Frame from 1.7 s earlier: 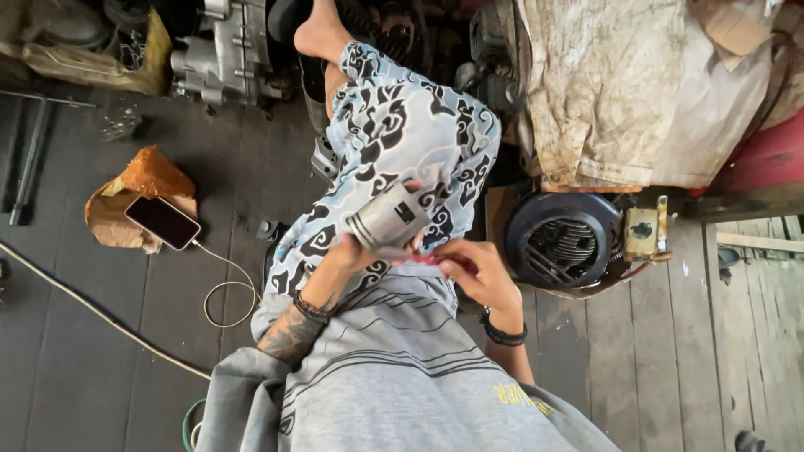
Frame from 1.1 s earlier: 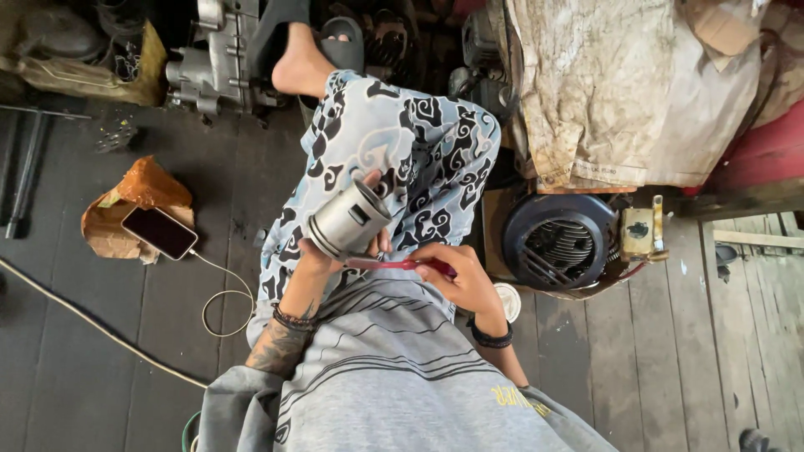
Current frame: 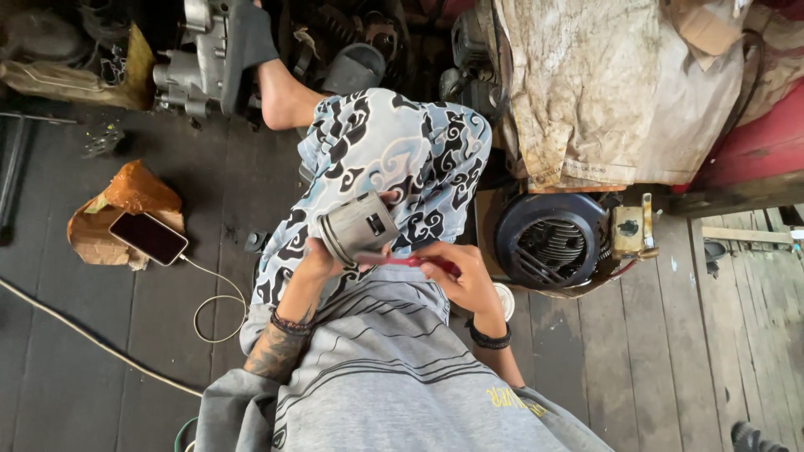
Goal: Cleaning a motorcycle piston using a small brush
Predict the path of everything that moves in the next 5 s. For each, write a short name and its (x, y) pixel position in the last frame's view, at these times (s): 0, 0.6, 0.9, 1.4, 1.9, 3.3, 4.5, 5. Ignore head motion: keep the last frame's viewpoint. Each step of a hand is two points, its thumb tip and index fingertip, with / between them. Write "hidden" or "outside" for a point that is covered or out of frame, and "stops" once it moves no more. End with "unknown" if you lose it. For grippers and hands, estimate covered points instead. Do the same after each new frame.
silver motorcycle piston: (358, 229) (373, 235) (376, 234) (377, 233) (376, 236) (378, 234) stops
small red-handled brush: (404, 261) (426, 251) (439, 248) (424, 258) (431, 255) (417, 265) (426, 257) (432, 253)
left hand: (308, 242)/(387, 195) (331, 274)/(389, 177) (345, 274)/(391, 181) (341, 275)/(391, 178) (343, 275)/(389, 184) (341, 276)/(391, 184) (342, 275)/(394, 185) (347, 273)/(396, 185)
right hand: (423, 262)/(415, 257) (438, 257)/(433, 255) (454, 254)/(448, 251) (437, 261)/(432, 261) (441, 259)/(438, 260) (432, 263)/(430, 262) (438, 259)/(434, 259) (439, 258)/(436, 258)

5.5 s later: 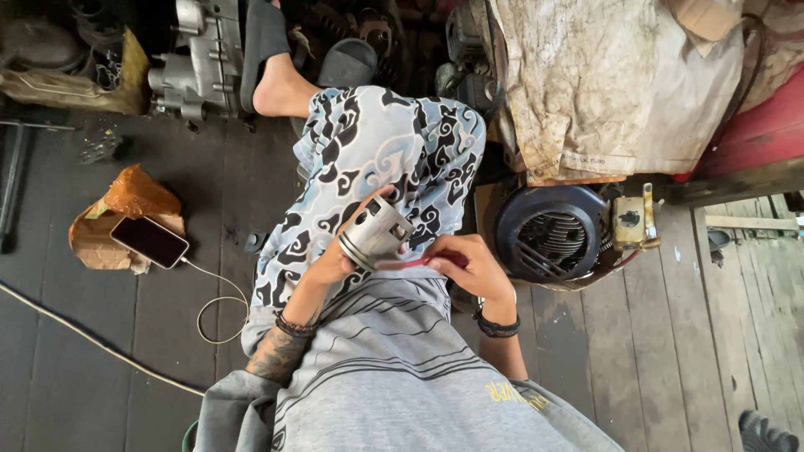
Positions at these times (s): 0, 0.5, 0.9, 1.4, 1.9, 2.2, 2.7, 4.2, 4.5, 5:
small red-handled brush: (417, 261) (420, 257) (413, 266) (427, 251) (430, 246) (421, 257) (427, 248) (413, 264) (423, 252) (412, 264)

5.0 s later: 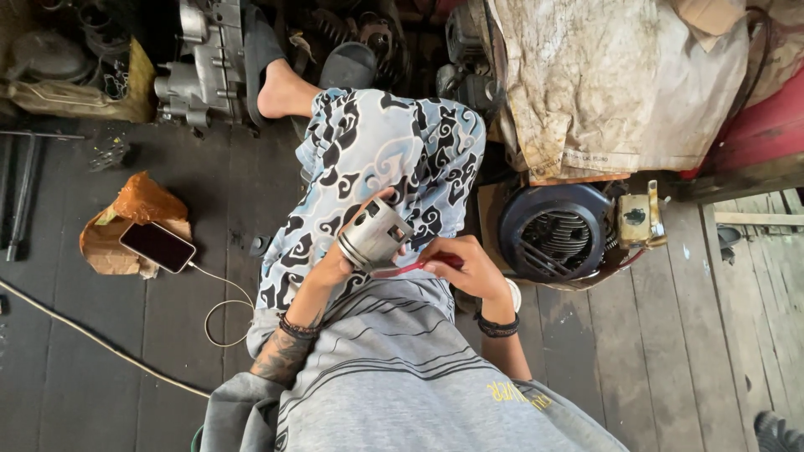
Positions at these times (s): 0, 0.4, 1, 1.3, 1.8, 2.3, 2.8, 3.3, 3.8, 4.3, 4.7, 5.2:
small red-handled brush: (413, 266) (413, 265) (422, 252) (428, 251) (420, 256) (412, 265) (417, 267) (420, 265) (422, 258) (425, 255) (414, 264) (413, 262)
left hand: (332, 275)/(389, 185) (334, 277)/(389, 184) (338, 276)/(389, 182) (344, 275)/(389, 188) (335, 278)/(390, 184) (346, 280)/(385, 185) (344, 276)/(388, 186) (346, 283)/(387, 186) (336, 277)/(388, 187) (347, 273)/(389, 189) (345, 276)/(387, 191) (347, 282)/(389, 194)
right hand: (426, 265)/(424, 262) (422, 264)/(422, 260) (431, 254)/(427, 251) (436, 252)/(432, 253) (429, 258)/(426, 254) (421, 265)/(419, 263) (426, 265)/(426, 265) (428, 265)/(430, 264) (430, 259)/(430, 257) (434, 256)/(434, 257) (425, 264)/(423, 262) (423, 261)/(422, 259)

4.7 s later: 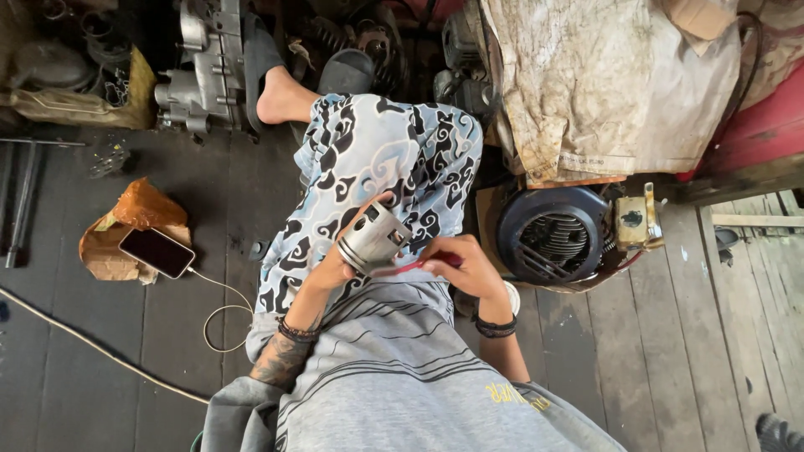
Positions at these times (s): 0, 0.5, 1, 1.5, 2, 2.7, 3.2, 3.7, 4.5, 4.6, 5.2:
small red-handled brush: (413, 266) (412, 264) (417, 260) (427, 247) (428, 246) (411, 267) (408, 270) (422, 251) (403, 268) (413, 258) (416, 255)
right hand: (423, 266)/(422, 264) (422, 263)/(421, 261) (425, 262)/(425, 259) (430, 253)/(427, 252) (433, 251)/(429, 250) (423, 266)/(423, 262) (418, 268)/(418, 266) (428, 255)/(425, 256) (413, 265)/(412, 263) (423, 258)/(421, 256) (427, 256)/(424, 254)

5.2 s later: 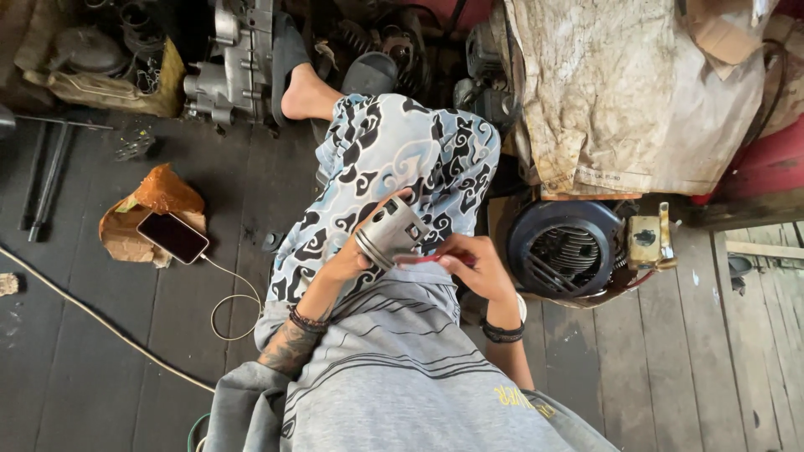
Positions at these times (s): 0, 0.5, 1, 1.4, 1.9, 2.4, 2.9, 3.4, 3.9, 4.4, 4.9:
left hand: (358, 271)/(405, 190) (361, 266)/(407, 192) (352, 271)/(404, 188) (361, 267)/(407, 195) (355, 274)/(409, 189) (358, 274)/(410, 191) (362, 286)/(410, 201) (353, 274)/(404, 195) (363, 258)/(406, 202) (325, 256)/(404, 193) (329, 263)/(408, 192)
right hand: (441, 259)/(437, 258) (441, 259)/(437, 259) (440, 257)/(436, 257) (440, 258)/(434, 259) (443, 255)/(437, 256) (440, 260)/(437, 260) (438, 269)/(432, 268) (445, 265)/(441, 267) (434, 269)/(427, 279) (434, 257)/(426, 265) (437, 253)/(426, 264)

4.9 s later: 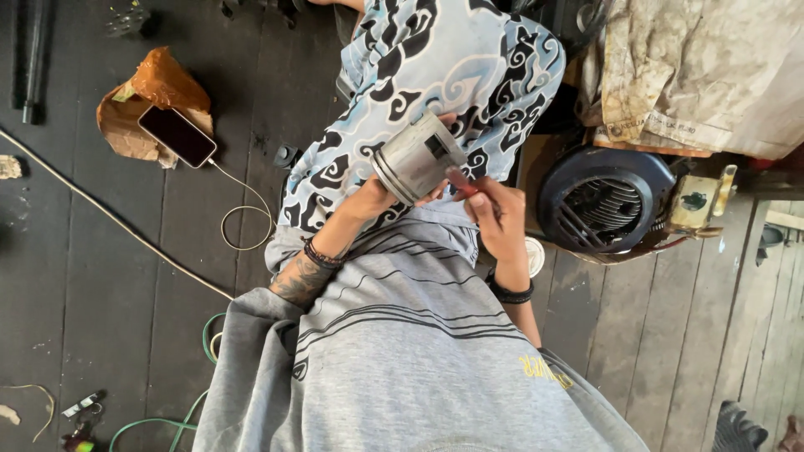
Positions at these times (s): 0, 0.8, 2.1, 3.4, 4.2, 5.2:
small red-handled brush: (469, 188) (460, 205) (472, 205) (480, 195) stops
left hand: (352, 193)/(449, 115) (401, 220)/(445, 125) (398, 228)/(444, 130) stops
right hand: (474, 194)/(457, 203) (467, 206)/(453, 211) (483, 206)/(472, 202) stops

